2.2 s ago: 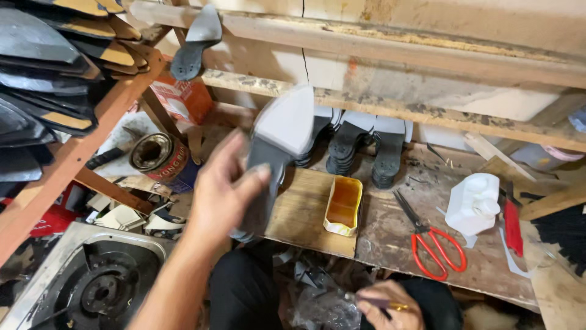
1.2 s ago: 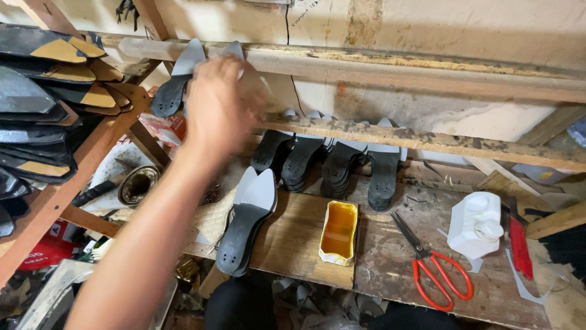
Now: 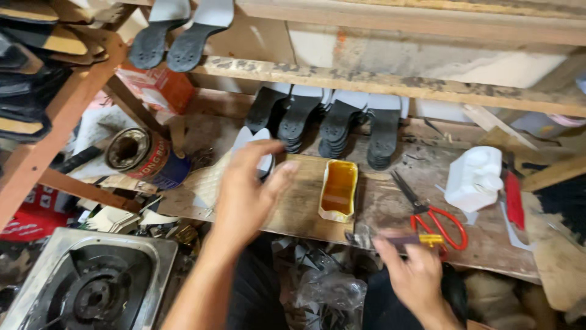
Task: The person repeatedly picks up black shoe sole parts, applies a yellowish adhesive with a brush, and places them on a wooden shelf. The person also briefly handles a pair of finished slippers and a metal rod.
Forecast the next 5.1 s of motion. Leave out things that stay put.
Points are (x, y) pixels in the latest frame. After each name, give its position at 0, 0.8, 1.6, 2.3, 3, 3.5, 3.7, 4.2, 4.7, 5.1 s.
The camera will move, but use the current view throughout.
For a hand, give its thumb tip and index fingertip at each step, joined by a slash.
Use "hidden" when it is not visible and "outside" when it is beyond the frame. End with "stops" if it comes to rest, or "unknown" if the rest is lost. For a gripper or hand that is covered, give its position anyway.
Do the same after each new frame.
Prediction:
glue brush with yellow tip: hidden (367, 187) (342, 260) (391, 258) (390, 250) (404, 260) (386, 277) (407, 258) (409, 279) (371, 290)
black sole with grey toe: (262, 147) (227, 188) (313, 284) (314, 283) (327, 285) (326, 282) (325, 276) (335, 279) (311, 243) (254, 31)
left hand: (295, 177)/(282, 156) (250, 219)/(224, 195) (318, 292)/(325, 270) (316, 290)/(323, 270) (328, 298)/(333, 276) (325, 297)/(332, 275) (323, 293)/(329, 273) (333, 299)/(339, 275) (311, 257)/(313, 237) (253, 49)/(225, 14)

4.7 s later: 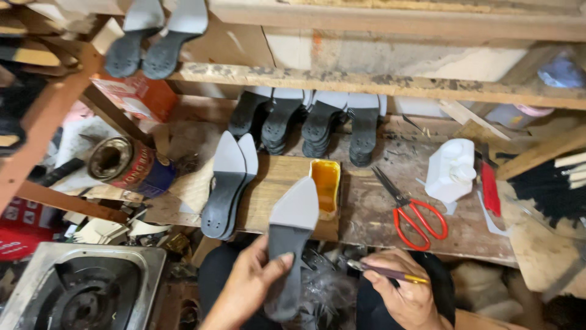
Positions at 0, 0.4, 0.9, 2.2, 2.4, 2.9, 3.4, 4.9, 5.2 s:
glue brush with yellow tip: (386, 272) (357, 286) (358, 281) (327, 181) (334, 189) (356, 196) (329, 257) (360, 234) (356, 258)
black sole with grey toe: (289, 241) (223, 41) (230, 29) (205, 40) stops
black sole with grey toe: (225, 182) (225, 182) (225, 182) (227, 177) (226, 176) (229, 233) (306, 276) (316, 270) (311, 264)
left hand: (291, 256)/(293, 236) (224, 57)/(196, 24) (240, 36)/(207, 26) (234, 202)/(213, 184) (233, 201)/(216, 183) (248, 248)/(245, 234) (309, 295)/(311, 273) (317, 292)/(320, 269) (313, 286)/(319, 262)
right hand: (366, 276)/(369, 265) (350, 290)/(353, 285) (349, 284)/(354, 280) (319, 188)/(326, 184) (323, 199)/(328, 197) (345, 206)/(347, 205) (316, 266)/(319, 253) (344, 235)/(355, 225) (342, 262)/(344, 246)

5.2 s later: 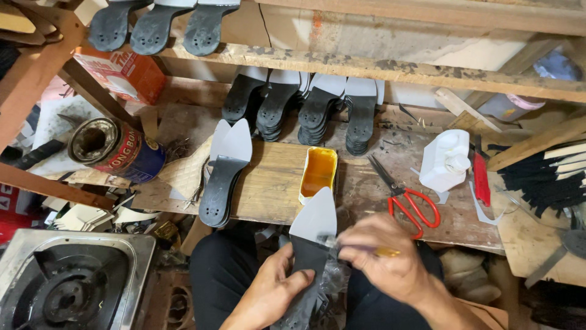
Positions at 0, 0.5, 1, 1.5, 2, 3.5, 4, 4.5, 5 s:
glue brush with yellow tip: (359, 248) (369, 248) (386, 220) (376, 252) (360, 263) (329, 173) (333, 173) (341, 184) (361, 168)
black sole with grey toe: (309, 252) (307, 249) (315, 253) (288, 176) outside (257, 6) stops
black sole with grey toe: (226, 170) (226, 170) (226, 170) (226, 170) (226, 170) (192, 181) (248, 233) (264, 238) (271, 231)
left hand: (313, 274)/(318, 251) (313, 271)/(317, 249) (313, 277)/(319, 250) (287, 202)/(271, 162) outside (222, 209)/(195, 187) (252, 249)/(251, 235) (267, 251)/(265, 239) (274, 246)/(272, 235)
right hand: (344, 251)/(347, 236) (347, 259)/(352, 242) (359, 220)/(370, 208) (363, 255)/(365, 247) (348, 268)/(352, 261) (321, 179)/(327, 175) (323, 180)/(327, 177) (330, 193)/(337, 191) (348, 176)/(349, 182)

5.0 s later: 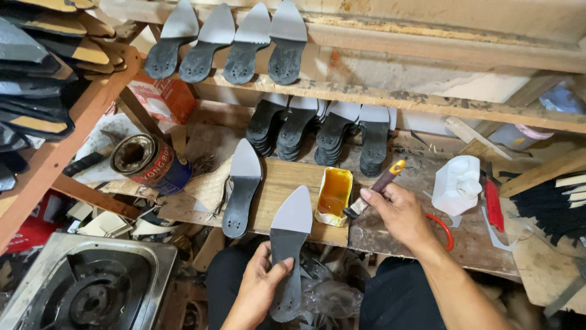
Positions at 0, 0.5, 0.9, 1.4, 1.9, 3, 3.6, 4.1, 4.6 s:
glue brush with yellow tip: (375, 189) (374, 207) (383, 205) (355, 230) (356, 233) (372, 230) (376, 225) (361, 185) (367, 199)
black sole with grey toe: (288, 246) (300, 247) (308, 244) (320, 250) (322, 253) (324, 260) (321, 261) (300, 251) (296, 246)
left hand: (291, 261)/(289, 250) (301, 261)/(300, 248) (308, 259)/(308, 243) (320, 267)/(321, 244) (323, 269)/(324, 245) (323, 275)/(325, 252) (318, 276)/(322, 252) (300, 263)/(300, 245) (295, 260)/(298, 243)
right hand: (363, 196)/(364, 202) (374, 207)/(368, 209) (373, 215)/(369, 209) (339, 237)/(343, 228) (340, 239)/(345, 228) (357, 231)/(361, 228) (357, 224)/(364, 217) (349, 193)/(353, 188) (355, 207)/(356, 203)

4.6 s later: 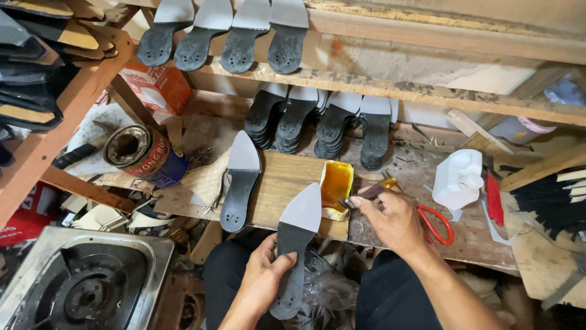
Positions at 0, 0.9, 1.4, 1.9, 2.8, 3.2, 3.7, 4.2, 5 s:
glue brush with yellow tip: (368, 193) (371, 206) (372, 201) (372, 225) (391, 207) (394, 251) (383, 265) (379, 263) (395, 219)
black sole with grey toe: (295, 241) (308, 249) (313, 252) (312, 248) (318, 253) (254, 192) (173, 24) (173, 19) (162, 23)
left hand: (294, 255)/(297, 238) (305, 263)/(309, 245) (309, 271)/(314, 247) (308, 263)/(311, 243) (313, 272)/(317, 248) (248, 213)/(229, 182) (160, 33)/(142, 14) (145, 24)/(140, 14) (256, 194)/(241, 181)
right hand: (356, 202)/(357, 198) (350, 217)/(349, 210) (352, 209)/(356, 201) (351, 235)/(353, 231) (369, 210)/(374, 203) (379, 254)/(382, 245) (373, 267)/(377, 259) (372, 266)/(374, 259) (375, 224)/(379, 217)

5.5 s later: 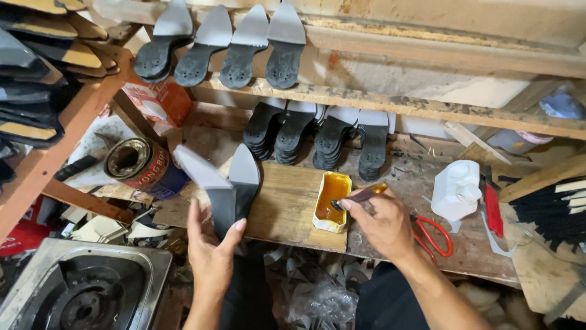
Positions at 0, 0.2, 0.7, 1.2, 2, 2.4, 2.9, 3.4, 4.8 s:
glue brush with yellow tip: (360, 196) (367, 192) (351, 227) (326, 256) (331, 260) (363, 193) (352, 205) (365, 210) (363, 234)
black sole with grey toe: (216, 191) (250, 234) (307, 260) (313, 263) (312, 268) (301, 265) (292, 265) (309, 268) (313, 273)
left hand: (240, 225)/(213, 202) (260, 243)/(256, 231) (305, 276)/(305, 251) (313, 280)/(310, 255) (314, 286)/(312, 257) (301, 280)/(298, 256) (294, 280)/(293, 256) (307, 284)/(307, 259) (312, 291)/(311, 263)
right hand: (346, 205)/(350, 197) (354, 204)/(359, 202) (340, 242)/(340, 237) (322, 265)/(326, 252) (319, 259)/(324, 251) (352, 200)/(357, 195) (346, 211)/(348, 206) (348, 219)/(350, 210) (346, 237)/(350, 226)

